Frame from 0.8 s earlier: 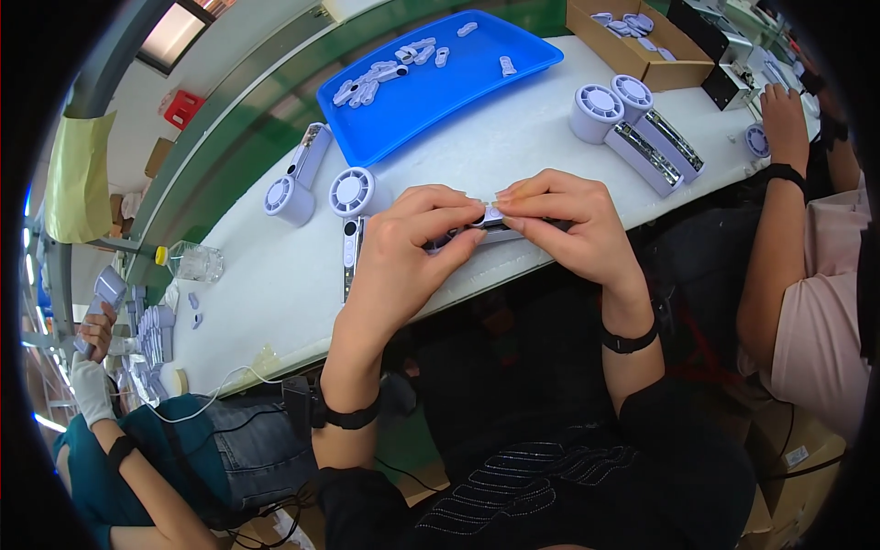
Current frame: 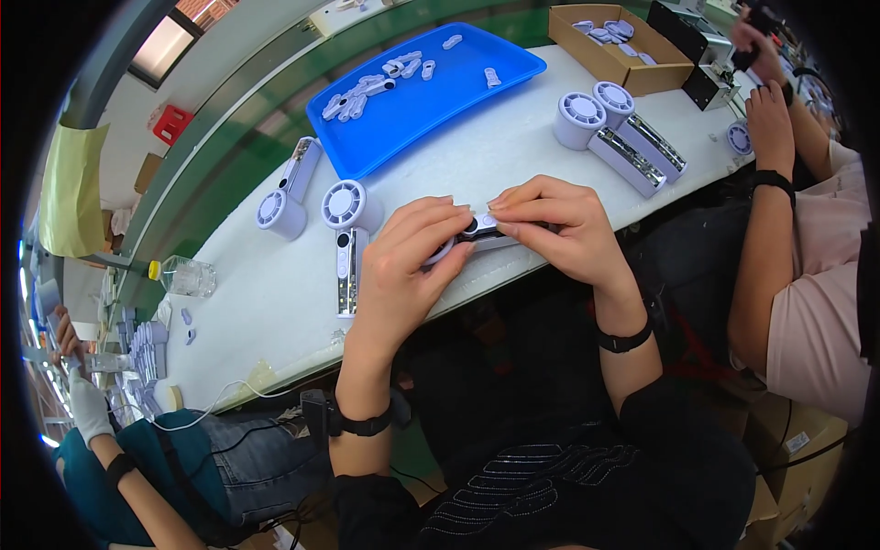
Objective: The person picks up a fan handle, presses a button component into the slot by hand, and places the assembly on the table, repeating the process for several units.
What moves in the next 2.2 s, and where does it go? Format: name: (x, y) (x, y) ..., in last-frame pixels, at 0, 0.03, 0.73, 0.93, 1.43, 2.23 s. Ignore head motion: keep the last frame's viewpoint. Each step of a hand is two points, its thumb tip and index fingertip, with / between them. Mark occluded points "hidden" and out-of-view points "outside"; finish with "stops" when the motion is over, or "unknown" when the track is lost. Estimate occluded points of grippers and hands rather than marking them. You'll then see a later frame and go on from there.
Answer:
right hand: (510, 229)/(496, 216) (510, 229)/(495, 216) (508, 234)/(492, 219) (508, 234)/(495, 216) (509, 240)/(495, 218) (505, 260)/(492, 222)

